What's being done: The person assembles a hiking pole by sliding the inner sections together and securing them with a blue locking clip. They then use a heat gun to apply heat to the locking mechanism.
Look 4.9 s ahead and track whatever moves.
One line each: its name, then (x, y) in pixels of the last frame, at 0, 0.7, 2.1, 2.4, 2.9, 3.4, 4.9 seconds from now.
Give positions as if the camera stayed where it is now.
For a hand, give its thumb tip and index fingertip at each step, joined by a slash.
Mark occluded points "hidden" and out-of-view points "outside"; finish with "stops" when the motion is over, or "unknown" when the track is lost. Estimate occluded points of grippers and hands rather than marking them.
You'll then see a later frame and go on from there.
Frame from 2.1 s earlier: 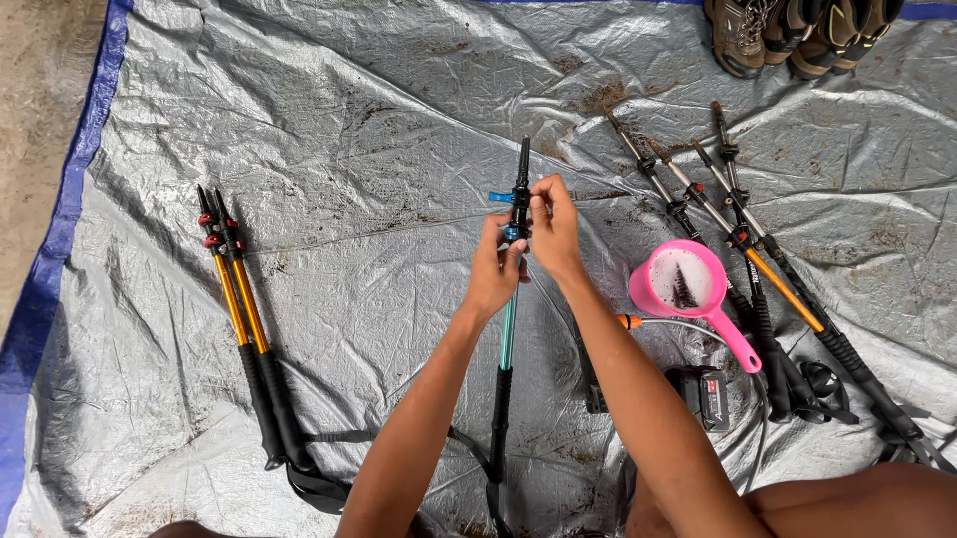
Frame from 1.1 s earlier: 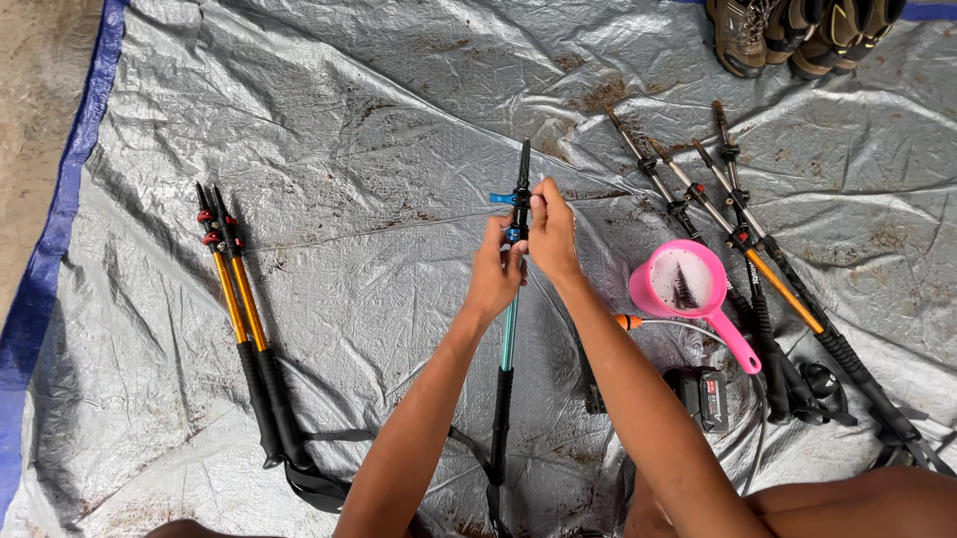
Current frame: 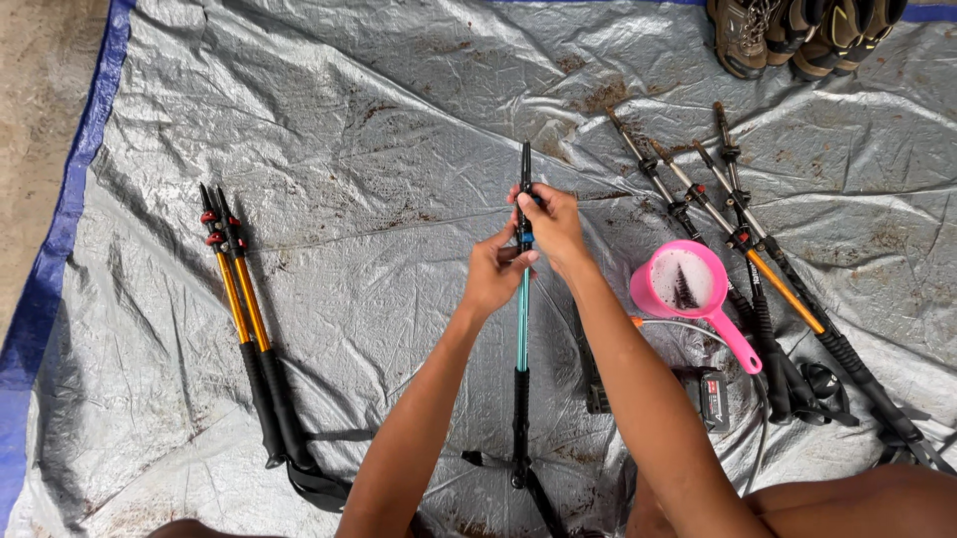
teal hiking pole with blue clips: (523, 320) (518, 312) (504, 336) (498, 336) (504, 332) (507, 322) (498, 254)
black cordless pressure washer gun: (592, 368) (592, 368) (592, 368) (596, 340) (595, 315) (557, 278) (556, 283)
left hand: (544, 255)/(525, 211) (545, 276)/(539, 279) (518, 292)/(504, 266) (511, 291)/(500, 267) (520, 303)/(506, 290) (517, 296)/(510, 282) (510, 307)/(493, 281)
right hand: (515, 192)/(506, 188) (505, 214)/(531, 166) (584, 386)/(594, 320) (605, 419)/(579, 348) (592, 379)/(604, 347) (573, 343)/(572, 321) (578, 349)/(570, 319)

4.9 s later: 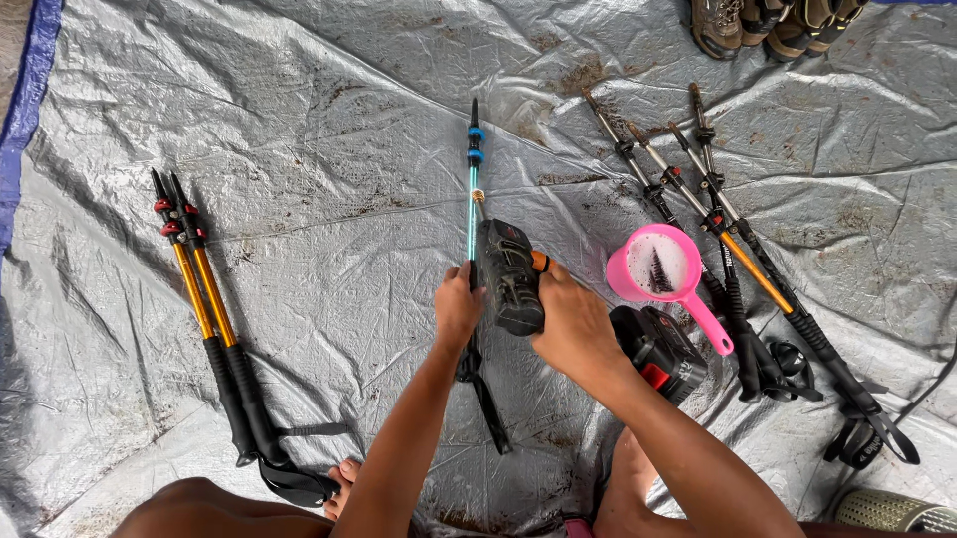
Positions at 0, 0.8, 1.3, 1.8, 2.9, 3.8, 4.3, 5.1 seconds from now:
teal hiking pole with blue clips: (473, 242) (471, 198) (469, 176) (481, 157) (458, 155) (464, 193) (472, 216) (470, 243)
black cordless pressure washer gun: (517, 284) (524, 287) (521, 305) (519, 325) (516, 334) (517, 282) (513, 279) (525, 257)
left hand: (486, 297)/(469, 270) (479, 284)/(469, 252) (477, 291)/(469, 249) (475, 285)/(481, 264) (460, 279)/(449, 252) (480, 315)/(460, 307) (481, 291)/(465, 259) (480, 296)/(466, 292)
right hand: (553, 339)/(545, 309) (562, 345)/(554, 310) (558, 363)/(552, 325) (563, 384)/(552, 346) (566, 384)/(552, 358) (554, 342)/(545, 305) (550, 338)/(544, 300) (563, 309)/(551, 274)

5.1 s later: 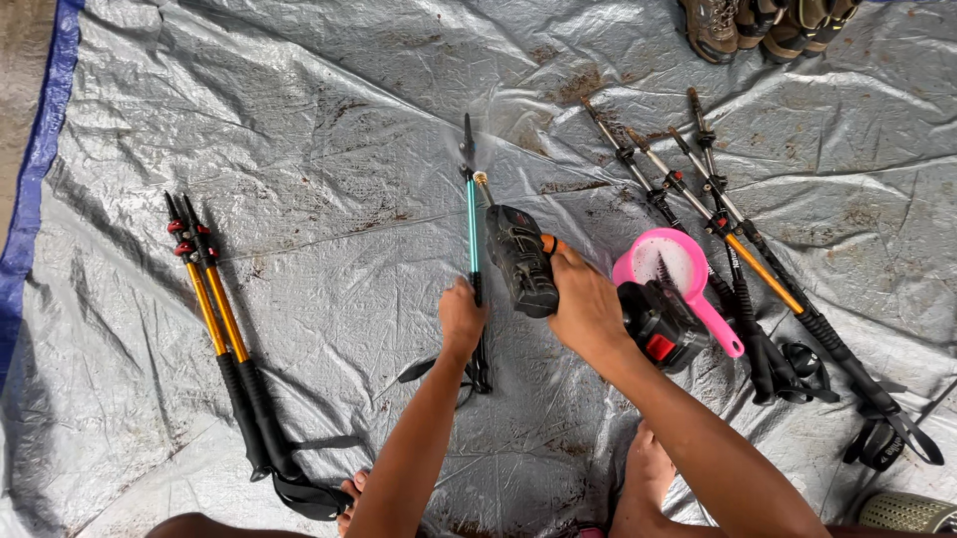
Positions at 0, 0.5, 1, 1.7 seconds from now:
teal hiking pole with blue clips: (474, 254) (471, 280) stops
black cordless pressure washer gun: (528, 266) (526, 270) (554, 329) (571, 338)
left hand: (485, 306)/(471, 303) (489, 318)/(468, 291) (485, 310)/(463, 285) (490, 336)/(464, 291)
right hand: (568, 316)/(554, 282) (562, 320)/(552, 282) (587, 356)/(577, 337) (521, 350)/(505, 311)

